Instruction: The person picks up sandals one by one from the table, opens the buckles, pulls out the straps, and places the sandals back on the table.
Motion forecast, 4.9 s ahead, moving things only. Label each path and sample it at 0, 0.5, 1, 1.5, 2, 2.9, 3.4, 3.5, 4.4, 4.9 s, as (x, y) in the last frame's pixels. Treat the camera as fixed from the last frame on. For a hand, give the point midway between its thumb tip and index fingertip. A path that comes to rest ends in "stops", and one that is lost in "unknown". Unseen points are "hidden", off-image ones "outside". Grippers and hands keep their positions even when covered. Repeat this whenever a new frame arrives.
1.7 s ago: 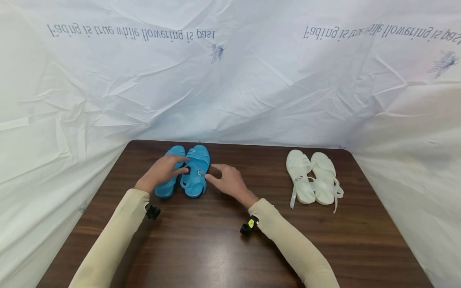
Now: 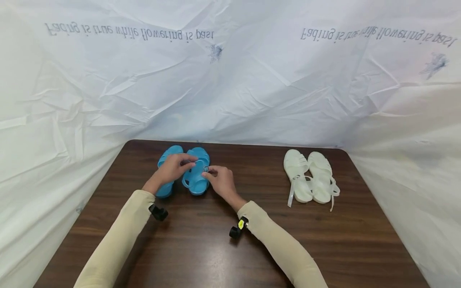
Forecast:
blue sandal with buckle: (198, 170) (207, 171) (226, 182) (238, 201) (240, 208) stops
left hand: (196, 163) (207, 163) (229, 175) (241, 196) (241, 205) (251, 208) (253, 217) stops
right hand: (203, 172) (214, 173) (236, 187) (248, 208) (251, 216) (253, 218) (256, 221) (255, 222) (252, 222) (252, 219)

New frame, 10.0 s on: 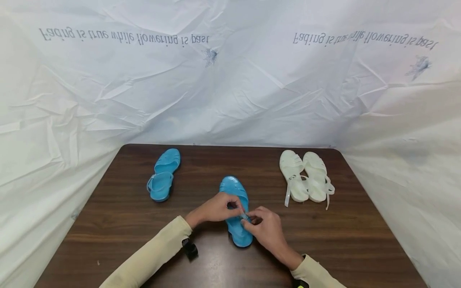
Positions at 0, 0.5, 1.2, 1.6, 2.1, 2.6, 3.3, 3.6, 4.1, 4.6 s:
left hand: (244, 216) (251, 211) (248, 209) (243, 213) (242, 213) (241, 213) (241, 216) (240, 215) (232, 211) (241, 216)
right hand: (245, 221) (249, 221) (255, 221) (245, 215) (242, 216) (242, 219) (243, 219) (242, 220) stops

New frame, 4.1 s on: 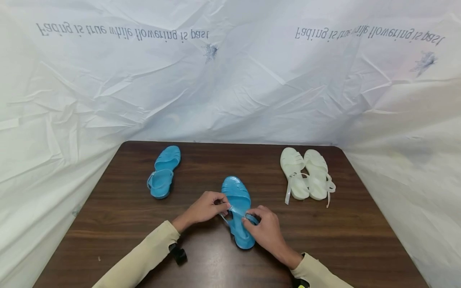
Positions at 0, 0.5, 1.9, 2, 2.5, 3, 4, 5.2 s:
left hand: (232, 209) (241, 214) (244, 220) stops

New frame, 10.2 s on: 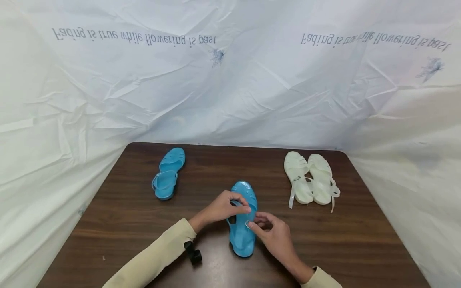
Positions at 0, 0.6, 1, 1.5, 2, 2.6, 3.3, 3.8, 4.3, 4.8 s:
blue sandal with buckle: (243, 219) (244, 219) (244, 219) (243, 219) (243, 219) (243, 219) (230, 206) (214, 184) (200, 170) (195, 171)
left hand: (252, 212) (251, 204) (240, 209) (234, 223) (236, 228) (237, 228) (224, 210) (206, 188) (182, 170) (155, 169)
right hand: (252, 221) (261, 225) (268, 229) (257, 229) (252, 229) (250, 231) (239, 212) (222, 190) (208, 175) (202, 175)

